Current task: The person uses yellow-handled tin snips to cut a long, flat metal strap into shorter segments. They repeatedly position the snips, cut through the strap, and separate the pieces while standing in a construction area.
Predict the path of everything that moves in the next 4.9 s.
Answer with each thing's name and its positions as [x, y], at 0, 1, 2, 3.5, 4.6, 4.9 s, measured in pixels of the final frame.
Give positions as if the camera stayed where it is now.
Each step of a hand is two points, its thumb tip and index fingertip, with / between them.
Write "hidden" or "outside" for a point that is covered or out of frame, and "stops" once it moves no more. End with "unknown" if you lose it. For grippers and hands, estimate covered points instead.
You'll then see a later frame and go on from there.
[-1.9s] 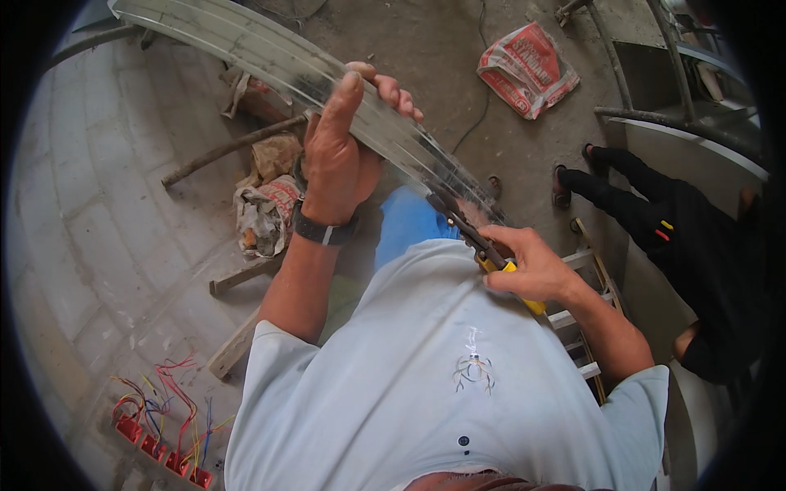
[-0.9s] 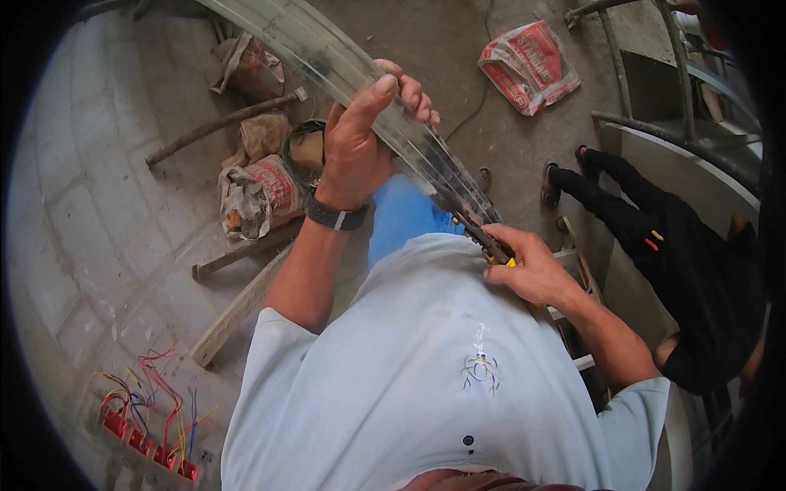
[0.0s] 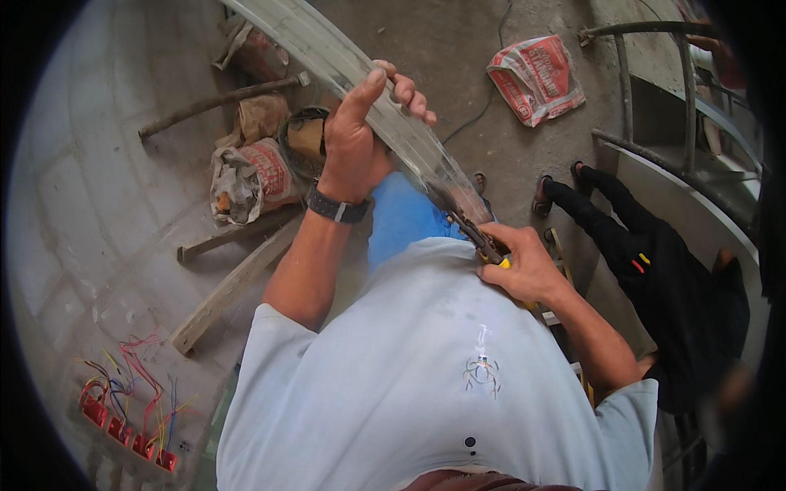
long silver metal strap: [375, 98] [365, 115] [341, 126] [329, 146] [321, 155] [316, 159]
yellow-handled tin snips: [484, 242] [489, 240] [479, 234] [464, 240] [462, 231] [458, 231]
left hand: [371, 73]/[393, 70] [355, 95]/[390, 95] [326, 109]/[358, 104] [314, 133]/[346, 128] [313, 146]/[344, 140] [304, 149]/[337, 144]
right hand: [487, 270]/[478, 239] [498, 267]/[479, 244] [489, 263]/[478, 237] [475, 268]/[464, 246] stops

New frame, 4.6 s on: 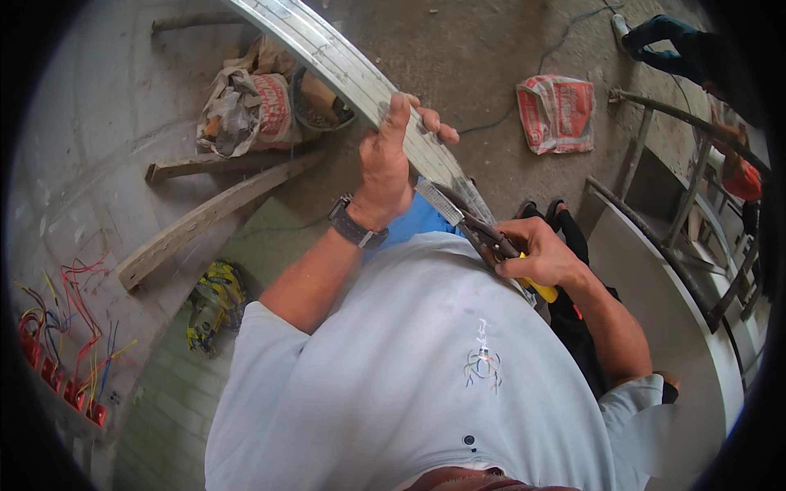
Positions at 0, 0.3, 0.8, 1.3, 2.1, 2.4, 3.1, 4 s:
long silver metal strap: [391, 110] [382, 111] [394, 96] [399, 92] [400, 88] [405, 86] [403, 81] [393, 87]
yellow-handled tin snips: [491, 237] [490, 236] [494, 225] [495, 231] [494, 232] [494, 230] [499, 218] [497, 222]
left hand: [393, 97]/[418, 105] [380, 96]/[408, 106] [412, 91]/[433, 98] [418, 93]/[442, 99] [421, 88]/[440, 98] [422, 85]/[448, 95] [427, 85]/[447, 92] [413, 89]/[444, 93]
right hand: [504, 272]/[491, 258] [501, 269]/[489, 255] [505, 258]/[488, 240] [501, 263]/[487, 249] [502, 267]/[485, 253] [502, 263]/[490, 247] [503, 247]/[490, 232] [502, 253]/[485, 240]

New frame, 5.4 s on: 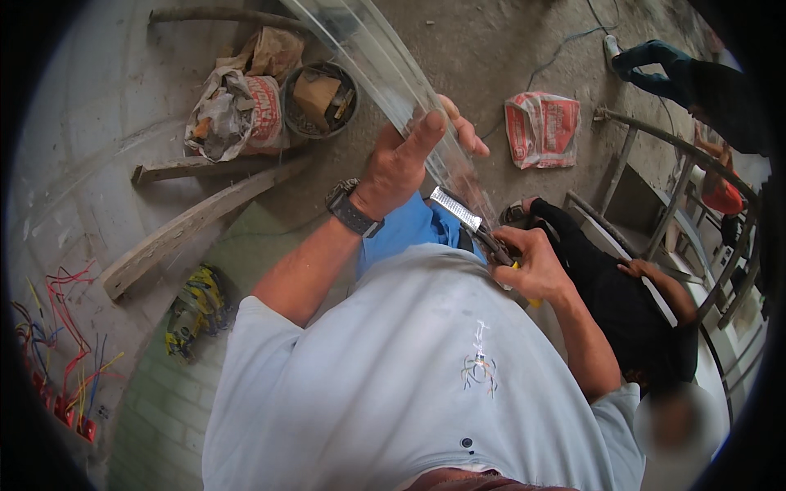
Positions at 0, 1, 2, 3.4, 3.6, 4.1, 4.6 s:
long silver metal strap: [409, 104] [390, 107] [331, 69] [366, 47] [402, 24] [425, 66] [567, 115]
yellow-handled tin snips: [491, 243] [489, 233] [481, 193] [459, 221] [466, 216] [474, 209] [427, 279]
left hand: [435, 116]/[460, 121] [412, 121]/[440, 127] [324, 58]/[355, 53] [401, 41]/[389, 46] [406, 59]/[412, 30] [425, 22]/[440, 38] [586, 102]/[581, 111]
right hand: [499, 272]/[490, 251] [495, 257]/[485, 235] [486, 236]/[464, 210] [443, 221]/[441, 202] [447, 220]/[443, 198] [466, 214]/[463, 201] [439, 275]/[427, 269]

